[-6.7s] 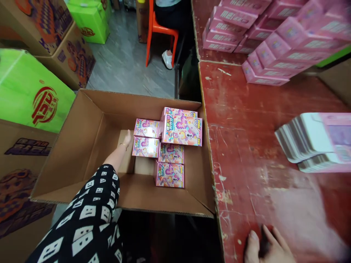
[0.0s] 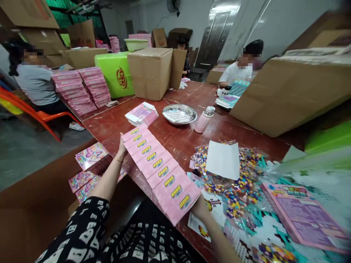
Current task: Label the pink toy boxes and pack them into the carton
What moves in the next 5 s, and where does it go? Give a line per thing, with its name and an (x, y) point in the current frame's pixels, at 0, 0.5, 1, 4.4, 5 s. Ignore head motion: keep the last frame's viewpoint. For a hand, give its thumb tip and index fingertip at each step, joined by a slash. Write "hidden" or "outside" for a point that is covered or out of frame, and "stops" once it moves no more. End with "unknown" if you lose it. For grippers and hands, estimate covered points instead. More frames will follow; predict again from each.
stack of pink toy boxes: (158, 169) (178, 158) (177, 152) (178, 147) (178, 147)
white sticker sheet: (223, 159) (223, 159) (223, 159) (172, 161) (159, 157)
right hand: (178, 200)/(179, 187) (172, 194)/(181, 181) (177, 199)/(190, 183) unknown

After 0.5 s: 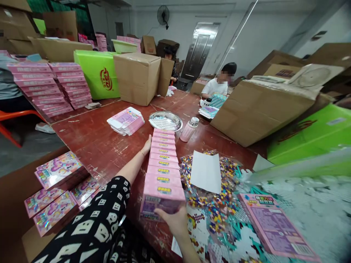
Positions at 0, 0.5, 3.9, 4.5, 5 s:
white sticker sheet: (206, 172) (206, 172) (156, 178) (142, 173) (145, 174)
right hand: (156, 215)/(166, 198) (160, 221)/(175, 200) unknown

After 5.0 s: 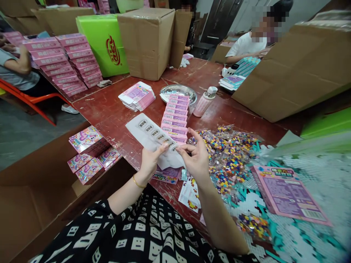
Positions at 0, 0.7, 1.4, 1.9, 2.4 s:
white sticker sheet: (155, 142) (151, 145) (152, 143) (129, 150) (133, 153)
left hand: (168, 143)/(163, 137) (167, 142)/(160, 138) (166, 142)/(162, 139) (141, 146)/(136, 143) (142, 148)/(138, 144)
right hand: (175, 146)/(188, 129) (175, 154)/(187, 144) (175, 156)/(180, 150) (175, 152)/(173, 138) (176, 143)/(176, 140)

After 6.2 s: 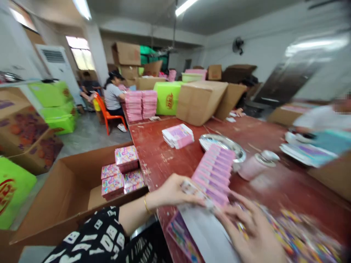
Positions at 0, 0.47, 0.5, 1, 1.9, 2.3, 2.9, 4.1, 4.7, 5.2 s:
white sticker sheet: (204, 223) (203, 216) (203, 219) (203, 230) outside (200, 257) (204, 228) (211, 235) (207, 250) (196, 251)
left hand: (205, 203)/(201, 196) (200, 199)/(195, 194) (200, 198)/(195, 194) (195, 196)/(190, 193) (193, 219)/(188, 216) (192, 215)/(188, 213) (196, 200)/(194, 202) (207, 201)/(200, 215) (196, 198)/(187, 210) (188, 208)/(175, 214)

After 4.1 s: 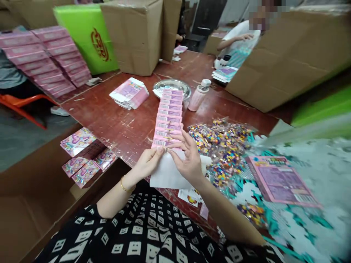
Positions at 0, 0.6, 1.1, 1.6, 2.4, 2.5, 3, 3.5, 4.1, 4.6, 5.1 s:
white sticker sheet: (174, 169) (174, 180) (169, 183) (170, 182) (167, 182) (167, 181) (167, 176) (168, 174) (181, 181) (182, 182) (176, 194)
left hand: (166, 147)/(165, 158) (159, 149)/(156, 161) (156, 159)/(148, 168) (157, 159)/(150, 168) (155, 159)/(149, 168) (155, 158)/(148, 168) (154, 156)/(148, 167) (154, 156)/(148, 167) (167, 159)/(170, 162) (170, 158)/(172, 162) (158, 163)/(148, 162)
right hand: (171, 150)/(184, 129) (181, 128)/(195, 103) (170, 114)/(172, 100) (171, 116)/(170, 100) (171, 111)/(171, 100) (171, 111)/(172, 99) (173, 103)/(174, 104) (175, 103)/(173, 102) (173, 163)/(170, 157) (174, 159)/(172, 156) (190, 108)/(192, 110)

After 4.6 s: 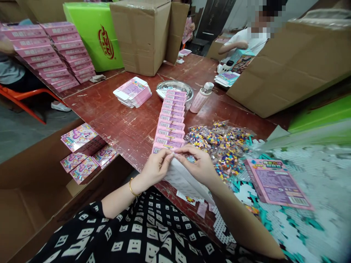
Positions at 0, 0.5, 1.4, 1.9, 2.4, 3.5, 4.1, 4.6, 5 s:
white sticker sheet: (184, 178) (177, 189) (157, 171) (147, 162) (165, 162) (165, 161) (165, 155) (158, 158) (134, 139)
left hand: (173, 155)/(174, 159) (160, 159)/(151, 158) unknown
right hand: (177, 155)/(174, 153) (193, 108)/(195, 110) (179, 95)/(178, 92) (138, 185)/(137, 167) (182, 159)/(187, 150) (193, 160)/(203, 142) (196, 161)/(198, 155) (192, 158)/(192, 157) (168, 155)/(170, 150)

